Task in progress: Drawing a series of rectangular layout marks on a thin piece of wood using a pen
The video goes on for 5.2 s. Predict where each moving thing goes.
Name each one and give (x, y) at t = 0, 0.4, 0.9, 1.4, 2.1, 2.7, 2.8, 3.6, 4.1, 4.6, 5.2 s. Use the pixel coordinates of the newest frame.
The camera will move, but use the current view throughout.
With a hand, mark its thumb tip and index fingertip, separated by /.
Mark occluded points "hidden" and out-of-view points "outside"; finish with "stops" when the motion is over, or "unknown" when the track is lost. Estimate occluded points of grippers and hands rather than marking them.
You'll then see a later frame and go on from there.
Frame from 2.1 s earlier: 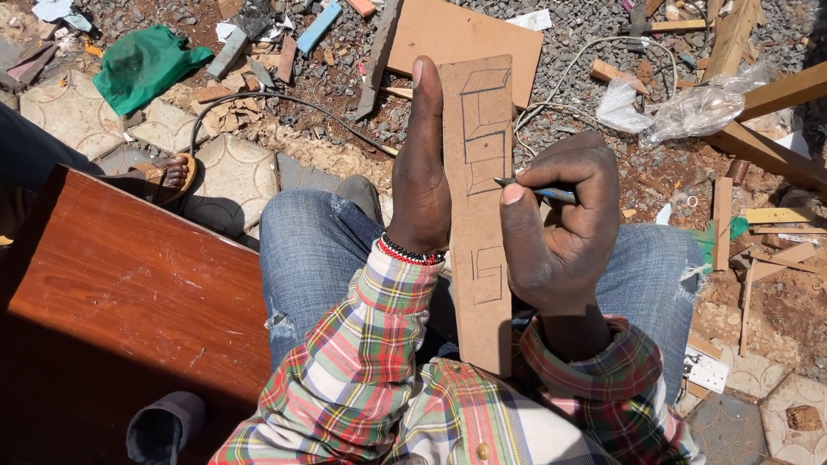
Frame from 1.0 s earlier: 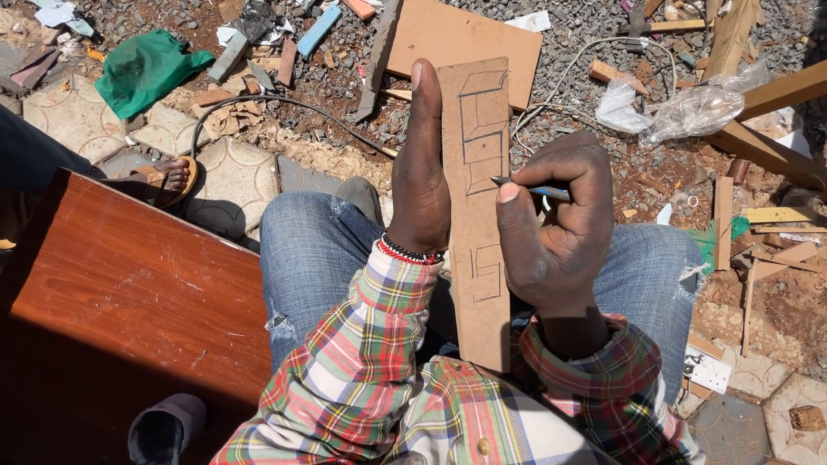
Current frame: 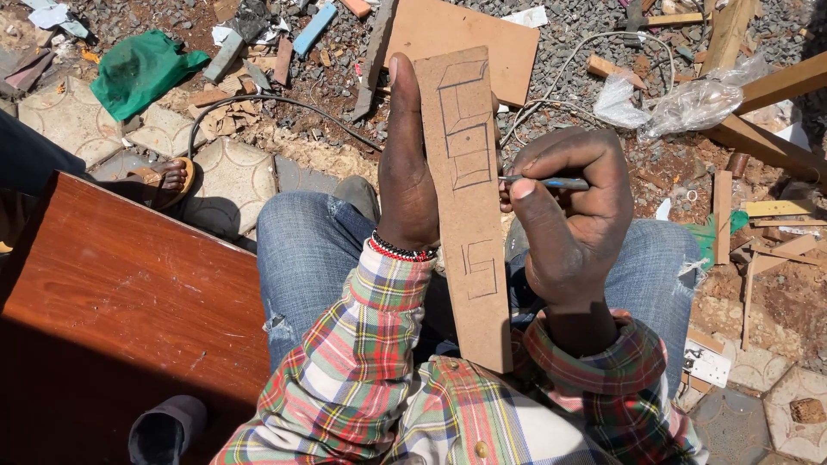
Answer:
thin wood strip with drawn rectangles: (468, 211) (466, 210) (467, 210) (472, 212) (477, 215) (484, 220) (486, 221) (490, 225) (493, 225) (491, 225) (482, 220)
short blue pen: (545, 182) (532, 186) (534, 186) (542, 179) (550, 172) (568, 163) (569, 159) (582, 158) (584, 158) (577, 162) (561, 168)
left hand: (397, 74)/(496, 106) (392, 70)/(493, 106) (390, 68)/(492, 107) (397, 74)/(500, 110) (495, 156)/(416, 79) (498, 151)/(426, 73) (498, 153)/(430, 77) (481, 149)/(447, 87) (487, 153)/(454, 89) (492, 155)/(450, 88) (479, 142)/(435, 80)
right hand: (524, 177)/(538, 170) (509, 179)/(523, 177) (511, 179)/(524, 178) (522, 174)/(540, 169) (531, 167)/(545, 159) (547, 162)/(565, 148) (547, 156)/(565, 144) (560, 153)/(582, 145) (560, 151)/(584, 144) (556, 156)/(578, 149) (537, 161)/(559, 155)

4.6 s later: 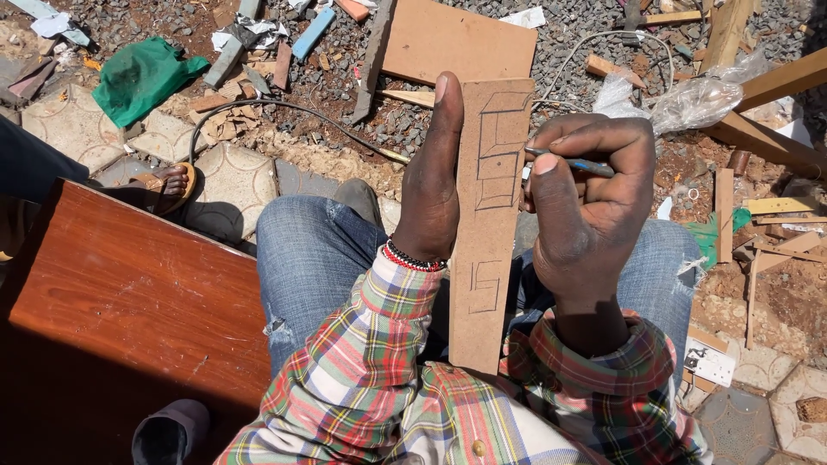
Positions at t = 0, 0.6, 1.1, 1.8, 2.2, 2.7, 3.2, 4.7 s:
thin wood strip with drawn rectangles: (487, 226) (478, 220) (463, 216) (464, 215) (482, 222) (490, 229) stops
short blue pen: (570, 161) (554, 168) (531, 178) (537, 179) (561, 166) (582, 159) (571, 163) (580, 170)
left hand: (488, 156)/(444, 90) (474, 143)/(429, 82) (464, 136)/(401, 70) (457, 133)/(400, 72) (474, 145)/(438, 84) (476, 152)/(460, 96) (475, 152)/(453, 96) (476, 147)/(450, 87)
right hand: (548, 156)/(571, 149) (529, 162)/(552, 155) (502, 176)/(528, 168) (511, 175)/(530, 170) (536, 160)/(559, 153) (560, 154)/(583, 147) (548, 158)/(569, 153) (556, 164)/(575, 164)

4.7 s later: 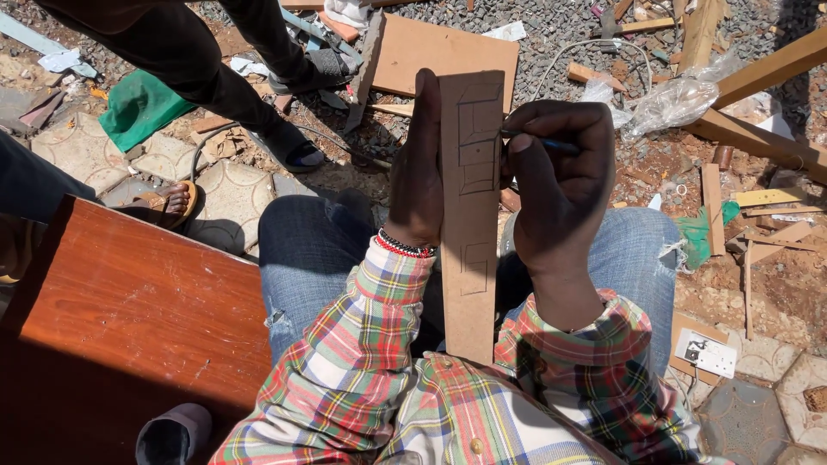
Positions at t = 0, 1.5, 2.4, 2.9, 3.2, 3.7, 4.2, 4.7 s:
thin wood strip with drawn rectangles: (470, 216) (470, 215) (471, 214) (466, 213) (451, 205) (445, 197) (448, 199) (454, 201)
short blue pen: (543, 142) (536, 146) (538, 140) (540, 137) (551, 133) (515, 152) (489, 166) (487, 166)
left hand: (455, 137)/(428, 83) (452, 135)/(425, 81) (458, 138)/(422, 84) (451, 137)/(417, 83) (442, 131)/(387, 76) (434, 125)/(376, 71) (430, 125)/(384, 76) (446, 134)/(403, 83)
right hand: (522, 139)/(538, 136) (517, 143)/(532, 133) (519, 133)/(537, 129) (521, 134)/(538, 129) (532, 126)/(546, 118) (492, 147)/(508, 133) (472, 159)/(501, 141) (471, 157)/(493, 153)

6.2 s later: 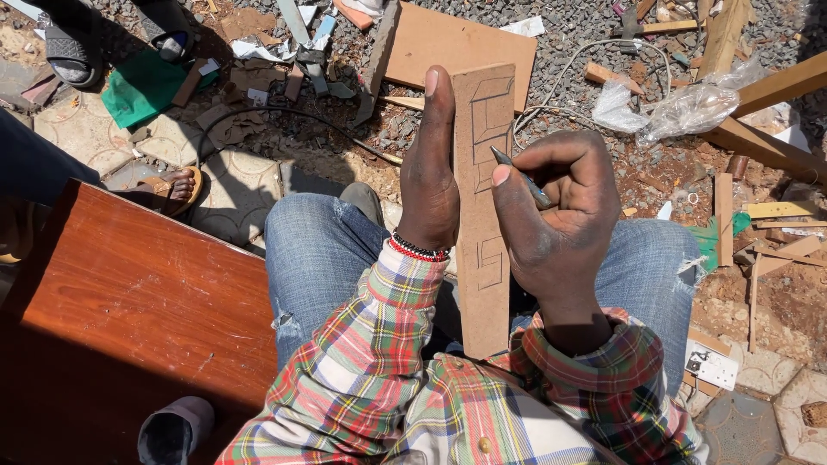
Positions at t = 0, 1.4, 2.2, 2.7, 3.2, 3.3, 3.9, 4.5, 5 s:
thin wood strip with drawn rectangles: (479, 211) (431, 169) (484, 132) (465, 127) (470, 133) (466, 132) (449, 137) (495, 153) (515, 179)
short blue pen: (521, 177) (470, 177) (513, 151) (536, 146) (581, 148) (572, 153) (527, 176) (612, 149) (610, 151)
left hand: (473, 140)/(437, 83) (361, 71)/(367, 36) (438, 68)/(516, 65) (416, 68)/(494, 56) (418, 73)/(500, 59) (410, 69)/(494, 56) (381, 64)/(464, 47) (437, 87)/(534, 111) (471, 112)/(510, 95)
right hand: (506, 165)/(527, 165) (485, 174)/(497, 171) (520, 157)/(529, 154) (541, 153)/(555, 144) (573, 149)/(583, 137) (562, 152)/(570, 140) (507, 177)/(528, 157) (584, 151)/(591, 129) (587, 148)/(586, 135)

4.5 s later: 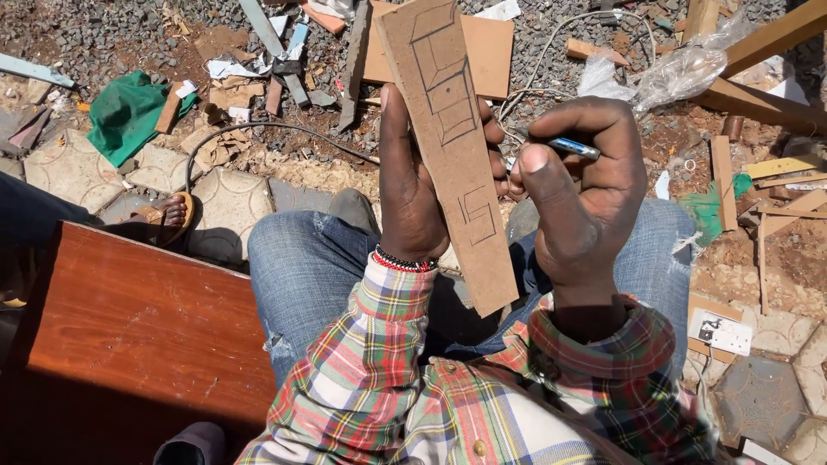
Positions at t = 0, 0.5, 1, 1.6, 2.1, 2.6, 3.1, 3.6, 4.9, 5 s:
thin wood strip with drawn rectangles: (456, 158) (483, 179) (472, 188) (486, 198) (495, 208) (496, 202) (496, 202) (486, 197) (413, 169) (412, 169)
short blue pen: (566, 145) (563, 147) (554, 144) (541, 130) (523, 150) (516, 153) (518, 152) (508, 141) (441, 188) (440, 191)
left hand: (388, 97)/(490, 110) (429, 117)/(468, 94) (404, 117)/(476, 96) (436, 116)/(487, 85) (481, 163)/(464, 117) (463, 142)/(458, 98) (457, 142)/(511, 150) (467, 154)/(482, 113) (331, 110)/(432, 95) (330, 109)/(429, 94)
right hand: (536, 150)/(545, 125) (538, 147)/(539, 132) (535, 144)/(541, 127) (529, 140)/(544, 127) (507, 141)/(518, 142) (502, 142)/(516, 146) (507, 142)/(518, 147) (512, 151)/(525, 149) (433, 190)/(443, 185) (430, 192)/(440, 187)

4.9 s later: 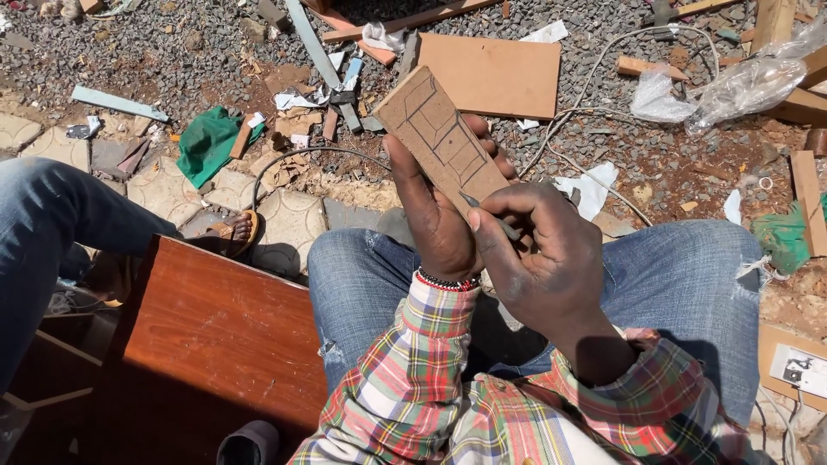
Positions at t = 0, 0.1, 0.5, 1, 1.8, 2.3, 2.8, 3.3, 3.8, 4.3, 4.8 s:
thin wood strip with drawn rectangles: (463, 196) (461, 196) (466, 198) (466, 200) (525, 236) (546, 248) (551, 250) (550, 249) (547, 248) (532, 245) (520, 239)
short blue pen: (488, 214) (487, 217) (493, 214) (493, 217) (571, 182) (605, 154) (607, 153) (601, 153) (596, 156) (569, 175) (555, 185)
left hand: (391, 145)/(481, 130) (389, 145)/(478, 129) (391, 148)/(480, 130) (394, 145)/(481, 128) (491, 153)/(529, 138) (532, 198)/(534, 153) (533, 194)/(540, 156) (530, 192)/(537, 154) (529, 188)/(536, 154) (521, 185)/(522, 144) (504, 174)/(506, 133)
right hand: (481, 216)/(490, 212) (478, 218)/(487, 213) (483, 215)/(492, 209) (480, 216)/(489, 213) (562, 181)/(560, 171) (589, 150)/(590, 141) (593, 148)/(595, 141) (584, 148)/(586, 142) (581, 153)/(582, 146) (555, 170)/(553, 168) (542, 183)/(538, 179)

